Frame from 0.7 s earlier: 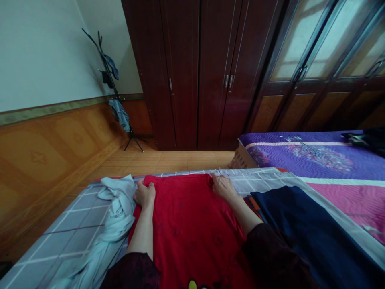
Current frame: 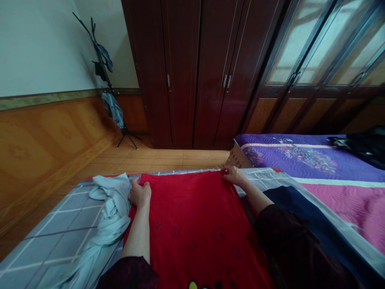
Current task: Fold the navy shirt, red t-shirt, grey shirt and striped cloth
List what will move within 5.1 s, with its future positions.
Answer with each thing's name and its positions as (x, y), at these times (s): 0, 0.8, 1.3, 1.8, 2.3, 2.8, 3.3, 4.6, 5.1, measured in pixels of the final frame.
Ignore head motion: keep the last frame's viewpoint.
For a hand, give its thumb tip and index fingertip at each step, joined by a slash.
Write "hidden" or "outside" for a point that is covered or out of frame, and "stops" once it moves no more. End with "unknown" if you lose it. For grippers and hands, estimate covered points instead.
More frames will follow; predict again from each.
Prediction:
red t-shirt with cartoon eyes: (195, 234) (195, 235) (194, 234) (194, 233) (193, 232) (188, 233) (188, 232) (184, 230) (187, 229)
left hand: (145, 182)/(138, 178) (144, 181)/(142, 179) (142, 180)/(141, 179) (143, 180)/(139, 176) (143, 182)/(140, 178) (135, 179)/(133, 179) (162, 182)/(161, 177) (147, 173)/(144, 171) (160, 195)/(157, 184)
right hand: (225, 176)/(222, 174) (226, 179)/(229, 179) (225, 176)/(227, 174) (228, 169)/(227, 167) (212, 183)/(220, 173) (208, 211)/(211, 197) (208, 210)/(210, 195) stops

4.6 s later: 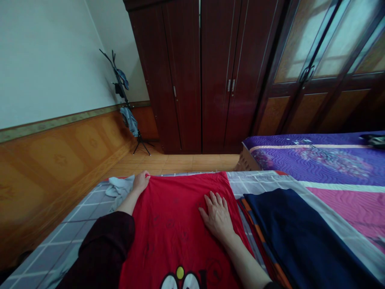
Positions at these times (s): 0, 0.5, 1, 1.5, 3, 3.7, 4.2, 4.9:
left hand: (151, 175)/(149, 174) (161, 194)/(159, 184) (122, 233)/(126, 221) (126, 234)/(123, 240) (128, 203)/(131, 201) (139, 211)/(140, 199) outside/(124, 268) outside

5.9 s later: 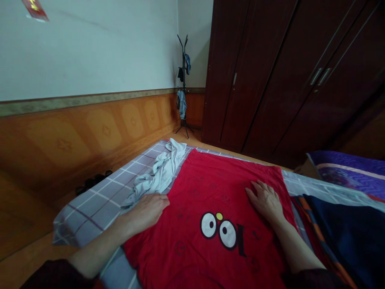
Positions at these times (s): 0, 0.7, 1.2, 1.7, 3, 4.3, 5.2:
left hand: (161, 205)/(169, 210) (209, 199)/(211, 183) stops
right hand: (248, 188)/(252, 182) (229, 194)/(233, 180) (233, 194)/(237, 183) (246, 176)/(255, 171) (253, 284)/(252, 247) outside outside

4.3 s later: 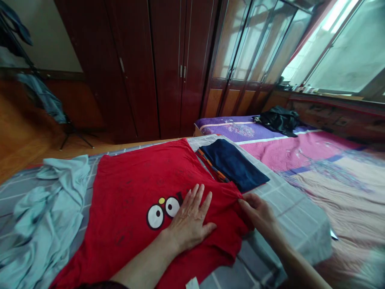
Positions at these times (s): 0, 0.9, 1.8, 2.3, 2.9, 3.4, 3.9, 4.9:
left hand: (214, 226)/(213, 195) (222, 258)/(222, 255) (233, 261)/(237, 255) (233, 262)/(234, 260) (220, 227)/(221, 209) (226, 251)/(225, 214) (224, 247)/(223, 214) (199, 209)/(204, 200)
right hand: (239, 198)/(239, 200) (234, 198)/(234, 204) (218, 180)/(217, 188) (222, 185)/(219, 188) (233, 200)/(236, 196) (237, 203)/(241, 207) (246, 203)/(245, 203) (235, 245)/(227, 232)

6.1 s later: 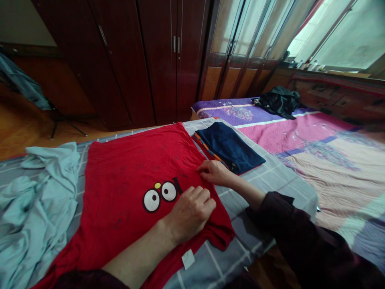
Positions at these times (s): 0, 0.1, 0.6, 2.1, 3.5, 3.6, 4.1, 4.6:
red t-shirt with cartoon eyes: (147, 167) (147, 167) (148, 169) (154, 167) stops
left hand: (207, 205)/(206, 208) (214, 218)/(212, 218) (219, 238)/(217, 234) outside (53, 256)/(50, 262) (58, 258)/(55, 251) (34, 274)/(33, 255) outside
right hand: (203, 171)/(197, 172) (200, 169)/(195, 168) (183, 183)/(182, 165) (128, 285)/(104, 263) (131, 282)/(106, 262) (131, 282)/(105, 262) (131, 282)/(106, 262) outside

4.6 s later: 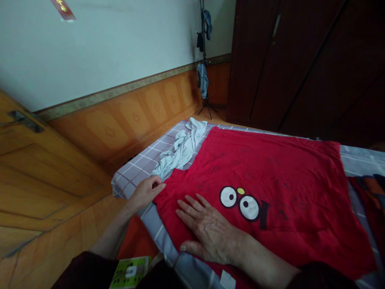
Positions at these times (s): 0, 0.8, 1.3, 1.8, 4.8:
red t-shirt with cartoon eyes: (254, 177) (255, 176) (253, 176) (252, 175) (240, 184)
left hand: (166, 184)/(161, 189) (207, 172)/(208, 172) (198, 174)/(198, 171) (196, 170)/(196, 171) (193, 204)/(205, 194)
right hand: (180, 252)/(175, 213) (194, 249)/(186, 237) (217, 206)/(213, 211) (224, 205)/(218, 211) outside/(292, 284)

